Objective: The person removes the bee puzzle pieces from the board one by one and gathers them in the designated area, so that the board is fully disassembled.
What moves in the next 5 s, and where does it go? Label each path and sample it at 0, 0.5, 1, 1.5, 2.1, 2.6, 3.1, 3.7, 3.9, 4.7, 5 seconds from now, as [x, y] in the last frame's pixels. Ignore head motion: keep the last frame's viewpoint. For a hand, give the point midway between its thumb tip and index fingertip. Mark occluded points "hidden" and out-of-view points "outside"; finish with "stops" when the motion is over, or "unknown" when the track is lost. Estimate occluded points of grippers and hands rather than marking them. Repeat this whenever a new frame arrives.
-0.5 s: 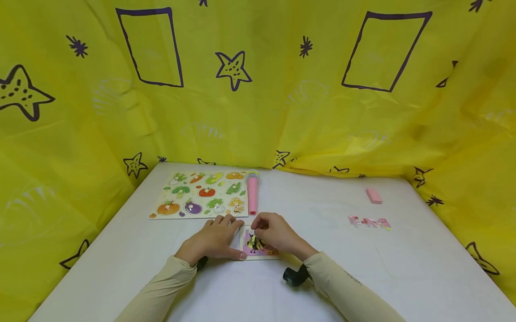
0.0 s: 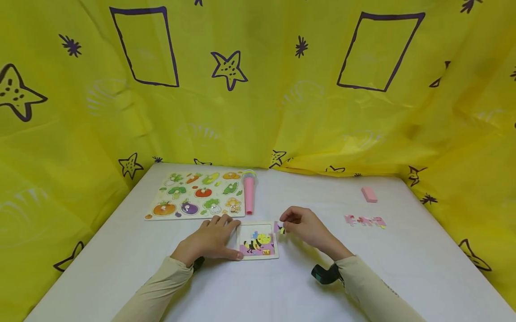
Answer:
pink jigsaw piece with bee tail: [280, 227] [337, 225] [358, 231] stops
right hand: [286, 225] [344, 224] [367, 226] [364, 229] [362, 229] [362, 229] [360, 224] [318, 227] [296, 231] [258, 242] [258, 243]

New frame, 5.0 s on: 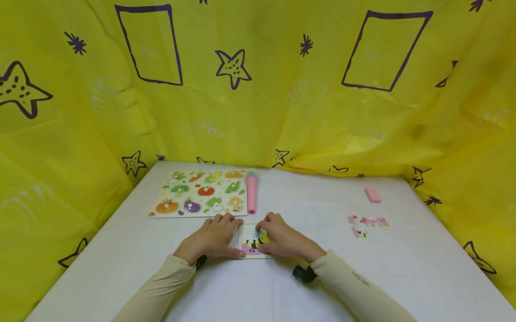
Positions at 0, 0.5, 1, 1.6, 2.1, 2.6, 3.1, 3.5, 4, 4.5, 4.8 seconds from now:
jigsaw piece with blue wings and bee stripes: [260, 237] [259, 238] [260, 237] [260, 236] [260, 237] [260, 237] [265, 231] [294, 226] [360, 224] [378, 230] [376, 230]
right hand: [260, 242] [260, 244] [260, 243] [260, 242] [260, 242] [262, 236] [270, 225] [300, 221] [366, 216] [385, 224] [384, 226]

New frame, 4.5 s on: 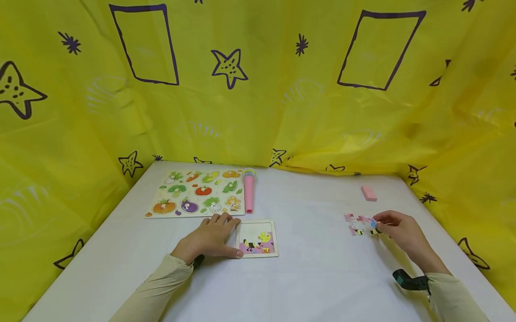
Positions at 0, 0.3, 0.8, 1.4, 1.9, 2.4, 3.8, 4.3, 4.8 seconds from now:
right hand: [381, 222] [380, 224] [377, 224] [376, 224] [379, 228] [379, 228] [305, 216] [270, 235] [267, 240]

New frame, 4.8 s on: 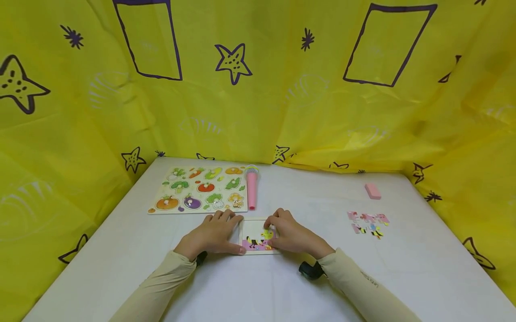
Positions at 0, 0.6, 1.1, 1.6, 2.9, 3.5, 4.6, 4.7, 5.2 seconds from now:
jigsaw piece with yellow bee face: [268, 234] [268, 233] [267, 233] [266, 232] [345, 216] [393, 225] [390, 229] stops
right hand: [271, 238] [271, 237] [270, 236] [270, 234] [354, 211] [404, 220] [400, 229] stops

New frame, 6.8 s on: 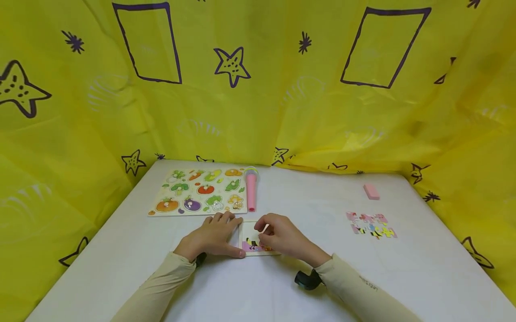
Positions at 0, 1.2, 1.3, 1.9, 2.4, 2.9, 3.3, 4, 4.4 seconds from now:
purple-pink corner jigsaw piece: [248, 246] [247, 245] [247, 245] [247, 245] [248, 244] [247, 244] [247, 244] [264, 238] [291, 234]
right hand: [263, 235] [254, 246] [255, 246] [255, 245] [255, 244] [252, 243] [253, 240] [270, 232] [295, 228]

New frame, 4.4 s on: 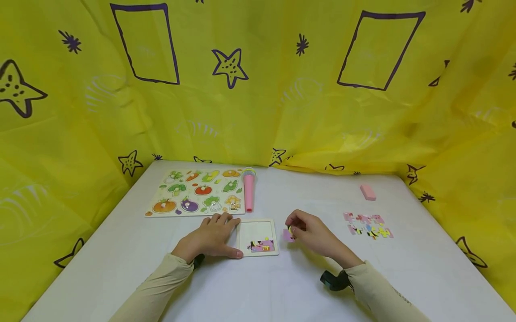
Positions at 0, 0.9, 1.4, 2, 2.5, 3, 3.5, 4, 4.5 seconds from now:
purple-pink corner jigsaw piece: [289, 234] [347, 231] [365, 237] [365, 240] stops
right hand: [293, 229] [350, 226] [369, 232] [368, 236] [365, 236] [365, 237] [363, 236] [363, 238] [361, 235]

